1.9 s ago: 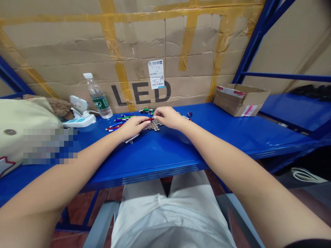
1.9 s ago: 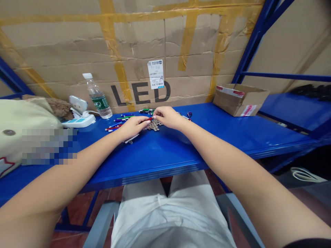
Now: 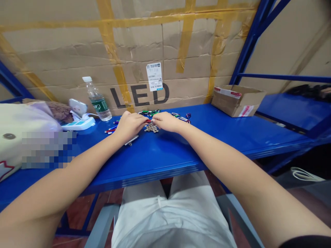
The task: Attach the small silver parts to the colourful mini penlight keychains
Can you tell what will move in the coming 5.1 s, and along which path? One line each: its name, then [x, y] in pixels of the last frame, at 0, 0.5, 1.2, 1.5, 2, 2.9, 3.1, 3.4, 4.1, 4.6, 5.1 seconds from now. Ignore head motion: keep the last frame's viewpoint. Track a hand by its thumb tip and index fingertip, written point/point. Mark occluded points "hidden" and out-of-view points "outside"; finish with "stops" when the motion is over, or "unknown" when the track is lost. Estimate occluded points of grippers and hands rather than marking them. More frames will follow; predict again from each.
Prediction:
small carabiner clip: hidden hidden hidden hidden hidden hidden [182, 125] [184, 128] [155, 121] [151, 119] [151, 116]
left hand: [148, 123]/[149, 122] [148, 119]/[149, 116] [150, 123]/[151, 120] [150, 124]/[150, 121] [150, 122]/[151, 120] [149, 120]/[150, 117] [146, 119]/[148, 113] [145, 120]/[147, 116] [150, 122]/[149, 123] [148, 118]/[144, 124] [147, 119]/[147, 123]
right hand: [153, 120]/[155, 126] [151, 114]/[154, 121] [151, 118]/[155, 121] [151, 118]/[154, 123] [151, 115]/[154, 124] [159, 107]/[160, 116] [177, 112]/[178, 114] [185, 129]/[186, 128] [156, 123]/[156, 122] [152, 123]/[155, 126] [152, 117]/[154, 121]

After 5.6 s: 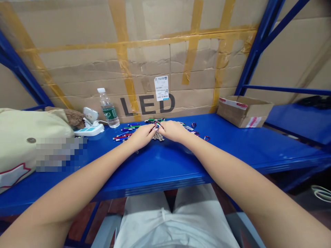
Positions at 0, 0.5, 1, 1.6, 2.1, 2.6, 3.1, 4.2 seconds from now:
red mini penlight: [154, 128] [155, 120] [155, 122] stops
purple mini penlight: hidden hidden hidden [133, 136] [140, 127] [151, 135] [154, 138] [151, 136]
small carabiner clip: [158, 127] [161, 121] hidden hidden hidden hidden hidden hidden
left hand: [158, 129]/[158, 132] [159, 121]/[160, 121] [155, 115]/[155, 114] [134, 136]/[136, 136] [141, 130]/[141, 127] [154, 139]/[156, 135] [154, 141]/[158, 138] [153, 139]/[155, 136]
right hand: [157, 127]/[160, 130] [169, 122]/[168, 123] [174, 122]/[172, 123] [166, 131]/[167, 133] [163, 139]/[163, 138] [165, 139]/[164, 140] [165, 136]/[164, 135] [163, 136]/[162, 133]

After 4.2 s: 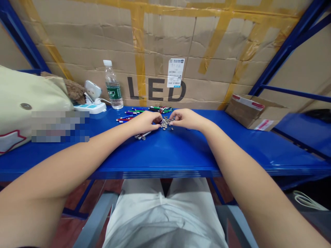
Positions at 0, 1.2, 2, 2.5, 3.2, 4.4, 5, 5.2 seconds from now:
purple mini penlight: [157, 122] [159, 119] [159, 123] [158, 121] hidden [159, 119] [155, 115] [155, 116]
left hand: [159, 126]/[162, 123] [161, 122]/[164, 119] [159, 125]/[161, 123] [158, 120]/[161, 121] [158, 116]/[160, 120] [161, 123]/[162, 119] [158, 119]/[157, 115] [158, 120]/[158, 115]
right hand: [170, 124]/[169, 121] [169, 123]/[166, 121] [169, 124]/[166, 122] [171, 125]/[167, 124] [171, 128]/[167, 127] [166, 118]/[165, 116] [166, 126]/[162, 125] [162, 127]/[161, 127]

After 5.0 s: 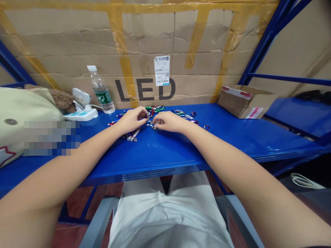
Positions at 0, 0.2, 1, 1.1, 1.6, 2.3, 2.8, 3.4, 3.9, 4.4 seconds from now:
right hand: [157, 125]/[153, 125] [153, 127]/[153, 127] [153, 123]/[155, 124] [153, 123]/[154, 124] [156, 115]/[155, 117] [156, 119]/[156, 118] [165, 119]/[161, 120] [154, 126]/[150, 125] stops

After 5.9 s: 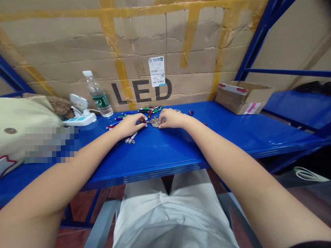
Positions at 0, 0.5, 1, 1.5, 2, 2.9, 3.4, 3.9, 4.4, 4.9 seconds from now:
purple mini penlight: [143, 121] [145, 122] [145, 122] [142, 121] [135, 107] [138, 112] [141, 118] [145, 120] stops
silver penlight end cap: hidden hidden hidden hidden hidden [143, 131] [153, 114] [151, 118] [153, 118] [154, 119]
left hand: [148, 124]/[146, 122] [147, 125]/[148, 123] [149, 126]/[151, 123] [146, 124]/[147, 120] [140, 111]/[139, 106] [142, 115]/[142, 110] [146, 120]/[146, 117] [149, 123]/[150, 120] stops
right hand: [160, 127]/[160, 126] [155, 120]/[154, 122] [154, 120]/[153, 120] [164, 127]/[163, 127] [148, 126]/[140, 125] [146, 130]/[144, 132] [155, 115]/[155, 115] [154, 119]/[153, 119] [155, 118]/[154, 117] [157, 118]/[159, 121]

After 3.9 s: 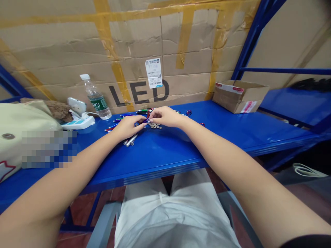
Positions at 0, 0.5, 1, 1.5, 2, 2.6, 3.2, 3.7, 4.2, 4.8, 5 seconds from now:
left hand: [147, 125]/[148, 121] [146, 125]/[148, 122] [147, 126]/[149, 123] [147, 125]/[149, 122] [146, 122]/[148, 118] [146, 122]/[148, 120] [145, 122]/[146, 124] [141, 119]/[145, 118] [142, 118]/[143, 115] [143, 119]/[144, 120] [143, 118]/[145, 118]
right hand: [152, 120]/[151, 120] [153, 119]/[152, 119] [154, 119]/[157, 122] [152, 120]/[155, 122] [153, 116]/[156, 118] [156, 116]/[153, 114] [152, 118]/[153, 120] [151, 120]/[154, 122] [151, 114]/[154, 120] [148, 122]/[154, 127] [148, 117]/[151, 123]

